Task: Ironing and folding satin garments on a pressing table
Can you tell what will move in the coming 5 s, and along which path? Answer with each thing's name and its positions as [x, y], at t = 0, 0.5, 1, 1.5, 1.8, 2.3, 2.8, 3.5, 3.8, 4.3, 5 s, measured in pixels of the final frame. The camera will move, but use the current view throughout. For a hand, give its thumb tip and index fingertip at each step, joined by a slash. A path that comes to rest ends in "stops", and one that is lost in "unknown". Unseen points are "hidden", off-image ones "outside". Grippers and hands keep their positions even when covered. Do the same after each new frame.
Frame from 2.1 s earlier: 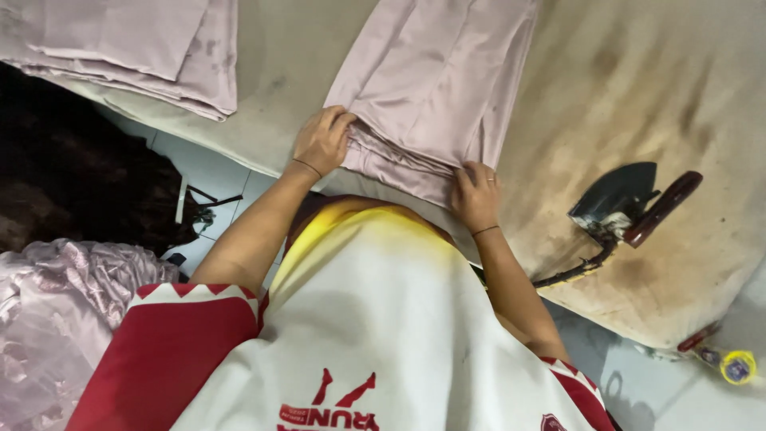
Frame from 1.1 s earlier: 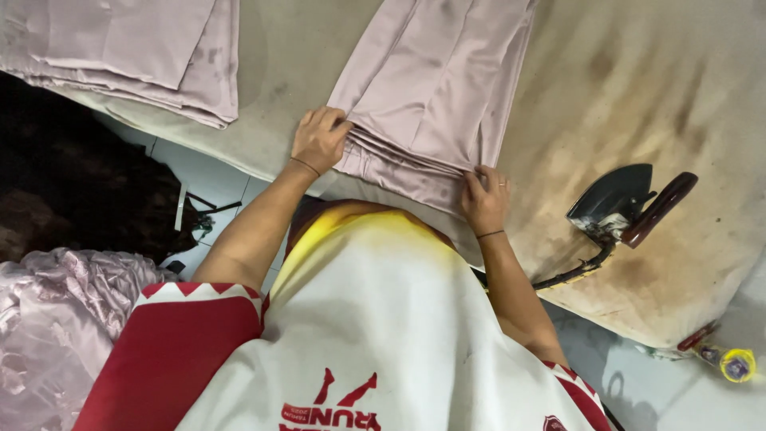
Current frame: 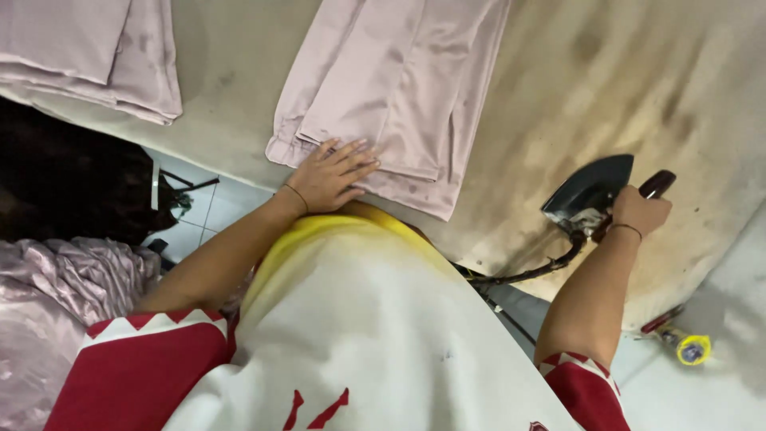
pink satin trousers: [395, 84] [403, 78] [407, 60] [410, 60] [412, 41] stops
black steam iron with brown handle: [596, 195] [514, 169] [400, 147] [374, 145] [347, 131] [323, 108] outside outside outside outside [381, 43]
left hand: [361, 189]/[374, 160] [322, 130]/[311, 125] [302, 124]/[307, 128] [293, 125]/[300, 122] [240, 129]/[243, 125] [158, 65]/[166, 63] [359, 171]/[362, 171] [367, 182]/[373, 180] [370, 173]/[374, 173] [364, 153]/[373, 145] [267, 126]/[280, 110]
right hand: [632, 192]/[645, 197] [534, 166]/[566, 137] [395, 168]/[414, 153] [363, 158]/[385, 146] [336, 142]/[357, 128] [316, 117]/[342, 68] outside outside outside outside [388, 8]/[407, 34]

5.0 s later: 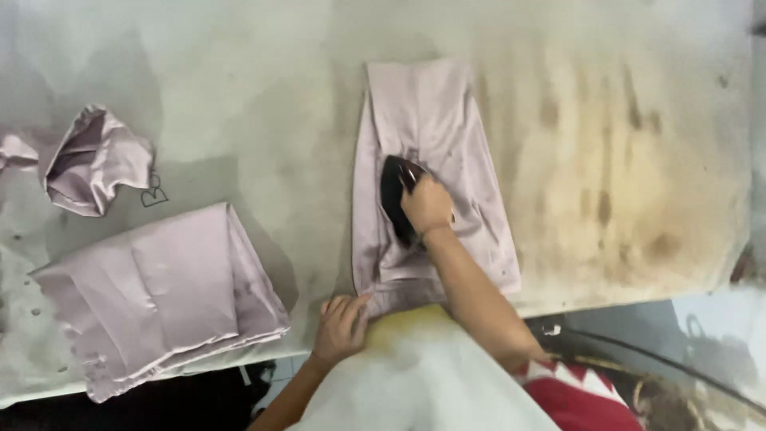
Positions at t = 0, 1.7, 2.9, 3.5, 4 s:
pink satin trousers: [433, 168] [444, 169] [436, 240] [432, 231] [430, 234]
black steam iron with brown handle: [405, 195] [622, 157] stops
left hand: [366, 308]/[370, 292] [404, 80]/[399, 92] [404, 210]/[396, 185] [368, 204]/[356, 206] [369, 197]/[356, 206]

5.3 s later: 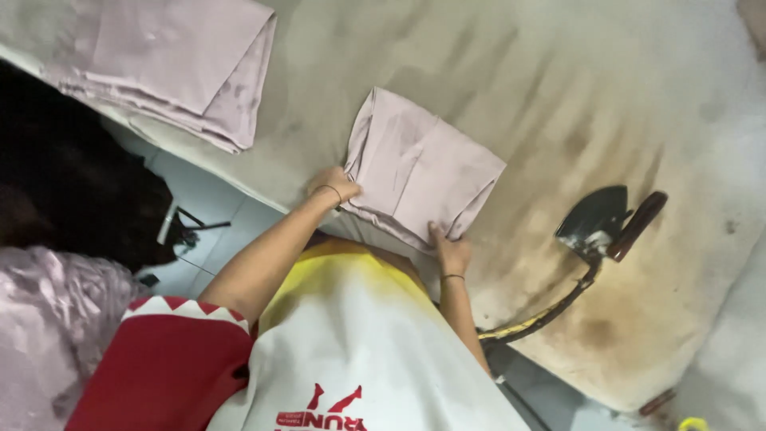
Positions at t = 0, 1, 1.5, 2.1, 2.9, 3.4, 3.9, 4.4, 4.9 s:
pink satin trousers: [419, 168] outside [177, 32] [189, 55] stops
pink satin trousers: hidden hidden hidden hidden outside outside outside outside [383, 121]
left hand: [363, 190]/[346, 182] outside [105, 56]/[103, 51] [66, 29]/[64, 6] outside outside outside outside outside
right hand: [433, 226]/[457, 233] outside [233, 102]/[262, 105] [274, 80]/[288, 92] [316, 71]/[336, 91] [348, 45]/[355, 68] outside outside [402, 250]/[417, 258]

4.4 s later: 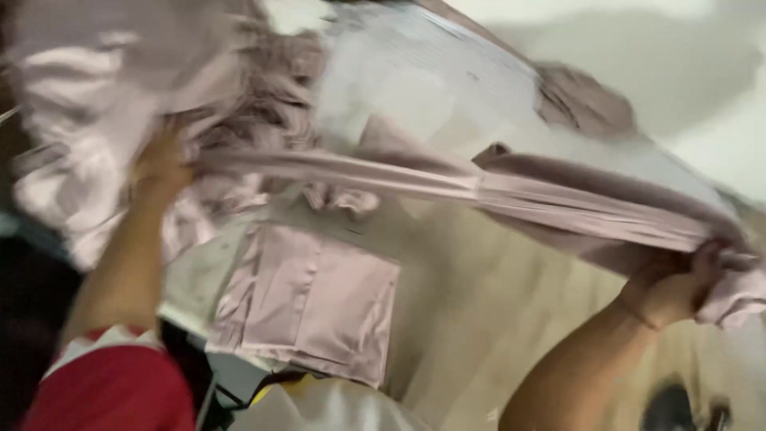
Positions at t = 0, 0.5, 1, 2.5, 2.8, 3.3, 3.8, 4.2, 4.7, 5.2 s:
pink satin trousers: [503, 194] [461, 328] [528, 382] outside outside outside outside outside outside outside
left hand: [201, 170]/[176, 113] [270, 216]/[253, 164] [474, 345]/[480, 338] outside outside outside outside outside outside outside
right hand: [699, 247]/[726, 245] outside outside outside outside outside outside outside outside outside

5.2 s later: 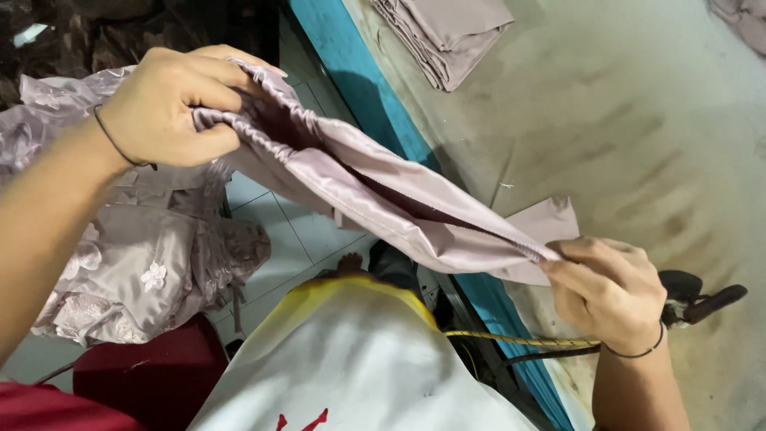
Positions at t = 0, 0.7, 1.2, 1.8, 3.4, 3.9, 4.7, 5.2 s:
pink satin trousers: [383, 192] [340, 168] [350, 175] [403, 204] hidden hidden [614, 113] [568, 152]
left hand: [231, 122]/[224, 131] [186, 91]/[122, 79] [189, 116]/[171, 104] [270, 108]/[275, 93] unknown
right hand: [557, 253]/[550, 262] [486, 215]/[453, 203] [493, 240]/[508, 230] [550, 297]/[561, 283] unknown

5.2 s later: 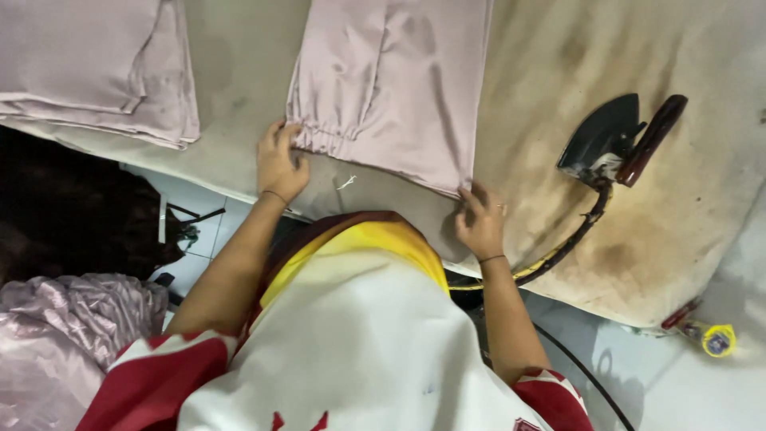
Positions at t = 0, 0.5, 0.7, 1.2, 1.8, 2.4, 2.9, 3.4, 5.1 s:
black steam iron with brown handle: [614, 141] [614, 146] [584, 146] [413, 156] [397, 95] outside outside [326, 36] hidden
pink satin trousers: [393, 78] [393, 81] [393, 80] [388, 23] outside stops
left hand: [299, 152]/[297, 127] [298, 142]/[286, 127] [302, 145]/[291, 128] [290, 140]/[280, 122] [262, 140]/[262, 125] [275, 142]/[266, 117] [269, 133]/[266, 117] [261, 143]/[249, 117] outside
right hand: [471, 208]/[470, 183] [635, 137]/[638, 146] [605, 144]/[620, 136] [424, 148]/[432, 144] [417, 103]/[421, 111] outside/[463, 0] outside [311, 39]/[369, 8] outside

